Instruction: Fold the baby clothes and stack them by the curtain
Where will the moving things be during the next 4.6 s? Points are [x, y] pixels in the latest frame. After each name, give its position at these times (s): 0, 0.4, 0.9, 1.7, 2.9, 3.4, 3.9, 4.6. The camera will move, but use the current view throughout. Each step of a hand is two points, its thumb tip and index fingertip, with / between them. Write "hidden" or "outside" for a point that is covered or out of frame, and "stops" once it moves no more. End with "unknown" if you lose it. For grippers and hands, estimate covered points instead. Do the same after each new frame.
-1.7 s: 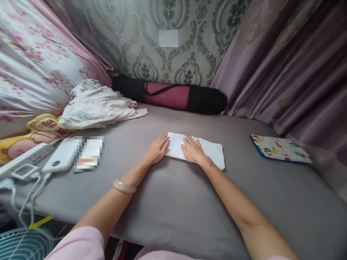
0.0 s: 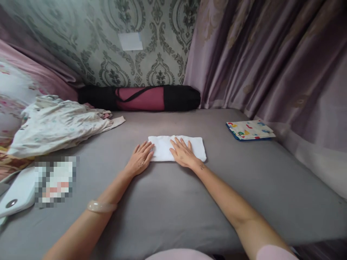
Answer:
white baby garment: [177, 149] [177, 149] [177, 149] [178, 148] [163, 145] stops
left hand: [152, 153]/[155, 145] [166, 148]/[166, 140] [175, 147]/[175, 141] [175, 146]/[176, 140] [165, 146]/[166, 140] unknown
right hand: [172, 149]/[172, 140] [182, 145]/[184, 139] [202, 144]/[206, 149] [199, 139]/[202, 146] [162, 137]/[164, 138] [148, 143]/[150, 147] [164, 132]/[161, 130] [154, 140]/[155, 133]

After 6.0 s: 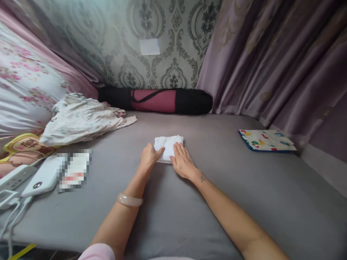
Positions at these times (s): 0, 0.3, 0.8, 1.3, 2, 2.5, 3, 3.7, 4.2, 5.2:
white baby garment: [169, 148] [169, 148] [171, 149] [161, 130] [175, 144] [176, 144] [176, 144] [176, 144] [176, 144] [187, 145]
left hand: [163, 148]/[154, 149] [164, 149]/[157, 154] [169, 146]/[164, 147] [164, 129]/[163, 124] [191, 142]/[187, 138] [193, 146]/[190, 139] [169, 137]/[168, 131] [190, 151]/[186, 142] [165, 136]/[160, 135] [183, 139]/[181, 134]
right hand: [172, 157]/[174, 146] [172, 157]/[174, 146] [195, 138]/[188, 137] [207, 137]/[197, 135] [204, 138]/[196, 138] [206, 137]/[195, 138] [206, 137]/[195, 138] [205, 137]/[194, 139] [196, 140]/[192, 141] [204, 132]/[187, 138]

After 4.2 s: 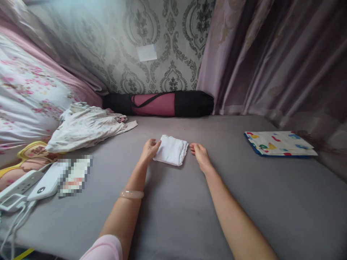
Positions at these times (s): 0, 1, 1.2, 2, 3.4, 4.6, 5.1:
white baby garment: [171, 150] [180, 151] [182, 151] [275, 134] [281, 130] [259, 134] [259, 134]
left hand: [162, 140]/[158, 140] [176, 145]/[177, 139] [179, 146]/[178, 139] [179, 145]/[177, 143] [180, 152]/[178, 148] stops
right hand: [194, 144]/[191, 145] [201, 136]/[182, 142] [196, 140]/[187, 145] [276, 135]/[274, 131] [289, 134]/[288, 132] unknown

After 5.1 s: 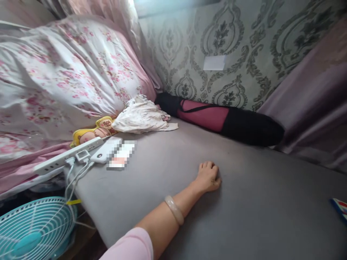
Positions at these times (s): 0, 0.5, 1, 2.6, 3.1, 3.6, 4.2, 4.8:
pale pink patterned baby shirt: [138, 117] [138, 117] [138, 117] [145, 117] [171, 125] [209, 152] [219, 165] [244, 198]
left hand: [221, 180]/[219, 171] [220, 179]/[218, 172] [183, 148]/[186, 150] [142, 108]/[140, 108] [170, 110]/[165, 109] [217, 140]/[208, 139] [219, 150]/[212, 150] [221, 156]/[214, 159]

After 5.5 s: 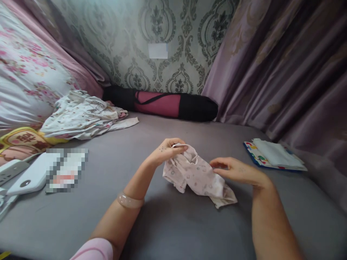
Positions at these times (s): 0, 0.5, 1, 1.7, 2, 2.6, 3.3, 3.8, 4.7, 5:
pale pink patterned baby shirt: [198, 174] [204, 169] [212, 166] [201, 170] [202, 171] [197, 166] [185, 143] [182, 125] [188, 111] [188, 128]
left hand: [189, 148]/[187, 150] [191, 157]/[190, 144] [191, 158]/[189, 153] [177, 147]/[176, 150] [191, 158]/[185, 152] [171, 133]/[172, 134] [153, 96]/[156, 102] [158, 92]/[161, 93] [165, 79]/[165, 81] [160, 80]/[162, 86]
right hand: [213, 170]/[207, 167] [212, 147]/[210, 145] [229, 141]/[228, 142] [208, 152]/[205, 152] [209, 152]/[206, 151] [204, 148]/[201, 147] [218, 100]/[209, 106] [219, 95]/[215, 95] [220, 85]/[219, 87] [218, 85]/[218, 85]

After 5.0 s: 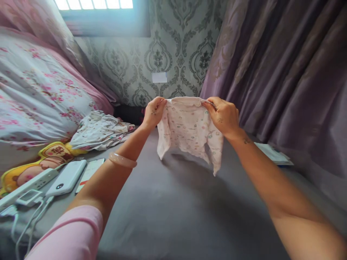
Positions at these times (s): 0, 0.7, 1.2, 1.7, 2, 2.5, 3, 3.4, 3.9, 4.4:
pale pink patterned baby shirt: [188, 130] [179, 241] [189, 252] [185, 202] [184, 187] [183, 173] [184, 169] stops
left hand: [167, 101]/[168, 105] [140, 139]/[146, 124] [156, 154]/[156, 153] [168, 158]/[168, 160] [169, 151]/[167, 153] [172, 143]/[169, 145] [176, 141]/[174, 140] [199, 151]/[199, 147] [202, 153]/[198, 147] [201, 153]/[201, 149]
right hand: [204, 103]/[205, 103] [244, 156]/[236, 136] [203, 162]/[204, 159] [194, 161]/[194, 162] [191, 153]/[192, 155] [192, 144]/[192, 146] [201, 136]/[201, 147] [201, 146]/[203, 147] [220, 153]/[221, 155] [236, 155]/[241, 157]

